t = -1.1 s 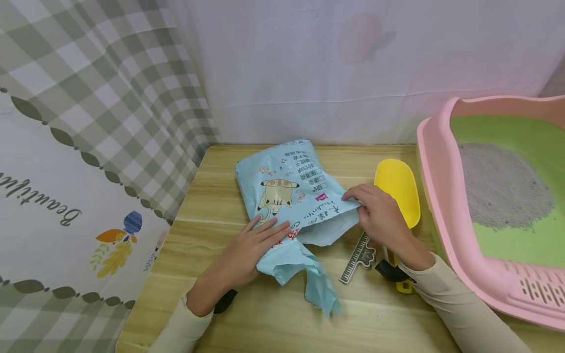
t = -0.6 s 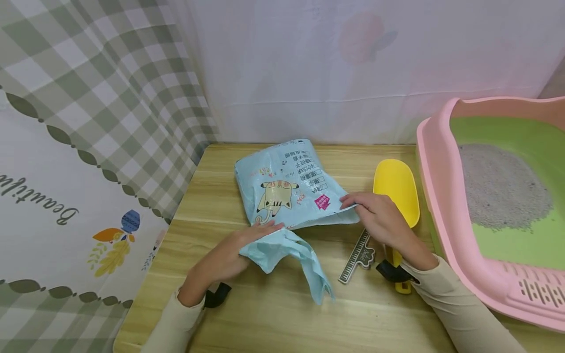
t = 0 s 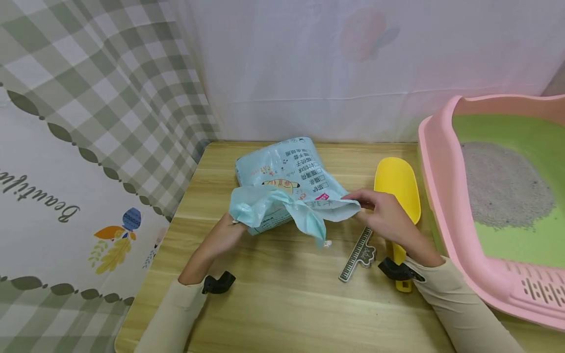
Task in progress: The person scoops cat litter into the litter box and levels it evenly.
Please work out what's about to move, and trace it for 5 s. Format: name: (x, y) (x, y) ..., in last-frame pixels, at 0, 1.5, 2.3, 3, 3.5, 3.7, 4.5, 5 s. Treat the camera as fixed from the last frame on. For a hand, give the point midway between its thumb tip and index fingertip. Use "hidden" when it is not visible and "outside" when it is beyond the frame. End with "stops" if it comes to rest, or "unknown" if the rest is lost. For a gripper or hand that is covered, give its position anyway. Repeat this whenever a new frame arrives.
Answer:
left hand: (251, 213) (263, 205) (269, 221) (266, 217) stops
right hand: (346, 206) (336, 195) (333, 197) (337, 193) (336, 193) (340, 192) (357, 254) (355, 254)

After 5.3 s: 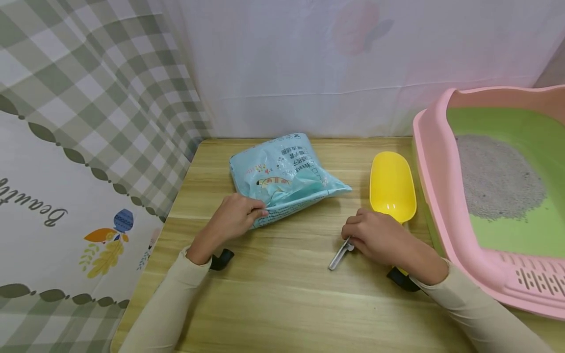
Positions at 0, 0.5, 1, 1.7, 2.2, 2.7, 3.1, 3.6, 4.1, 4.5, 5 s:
black and white bag clip: (344, 248) (343, 247) (341, 245) (314, 206) (297, 202) (292, 203) (292, 202) (292, 203) (293, 204) (293, 206) (302, 211)
right hand: (345, 244) (339, 245) (343, 242) (323, 209) (312, 200) (306, 200) (306, 201) (307, 201) (307, 202) (306, 203) (309, 207)

